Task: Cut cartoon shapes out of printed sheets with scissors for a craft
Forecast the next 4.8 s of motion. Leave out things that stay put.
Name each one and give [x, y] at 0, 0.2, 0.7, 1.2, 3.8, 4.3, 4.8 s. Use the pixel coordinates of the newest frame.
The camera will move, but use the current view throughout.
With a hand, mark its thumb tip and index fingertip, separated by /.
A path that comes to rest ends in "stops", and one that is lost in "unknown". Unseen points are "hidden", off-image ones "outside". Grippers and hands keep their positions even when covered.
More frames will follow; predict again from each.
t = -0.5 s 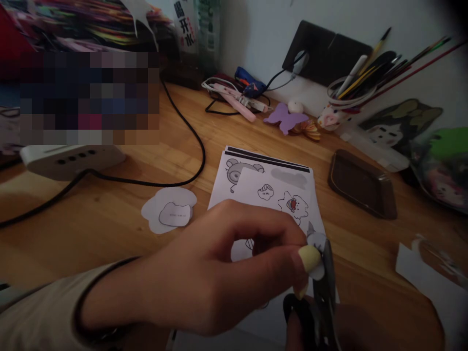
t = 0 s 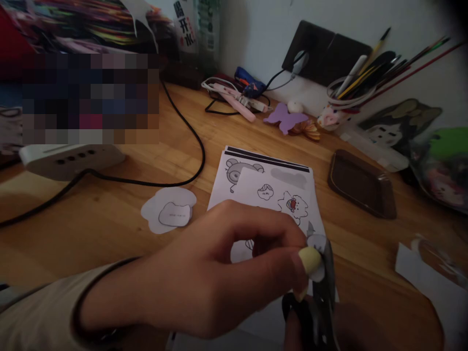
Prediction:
black-handled scissors: hidden hidden [414, 262] [403, 252] [457, 326] stops
small paper cutout: [317, 254] [320, 257] [260, 228] [230, 213] stops

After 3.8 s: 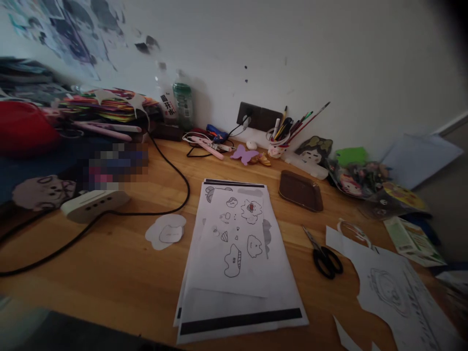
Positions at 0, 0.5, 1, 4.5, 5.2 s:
Hello Kitty printed sheet with cut holes: [395, 294] [395, 294] [395, 294] [368, 313] [231, 331]

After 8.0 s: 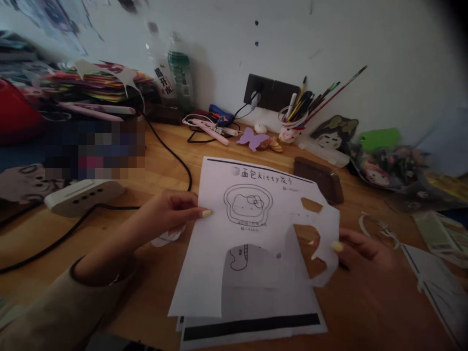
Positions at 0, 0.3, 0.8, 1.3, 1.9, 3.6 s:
Hello Kitty printed sheet with cut holes: [252, 229] [246, 217] [227, 251] [201, 252] [176, 253] [176, 253]
sheet with small cartoon figures: [247, 261] [247, 261] [247, 261] [247, 261] [239, 226] [242, 225]
left hand: [208, 213]/[198, 221] [203, 204]/[195, 212] unknown
right hand: [329, 237]/[320, 232] [319, 240]/[314, 239] [336, 233]/[332, 232] outside [259, 242]/[258, 244] [243, 188]/[245, 173]

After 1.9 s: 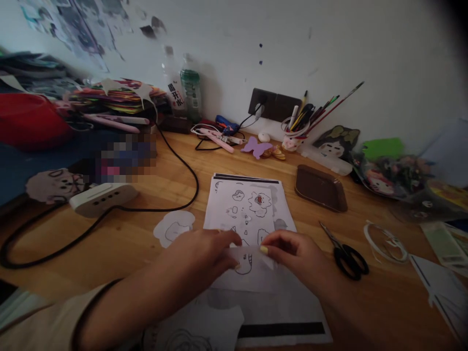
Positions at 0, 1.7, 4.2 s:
left hand: [231, 257]/[237, 246] [252, 275]/[262, 260] [256, 293]/[265, 262]
right hand: [263, 247]/[262, 249] [247, 194]/[249, 180] [363, 199]/[346, 211]

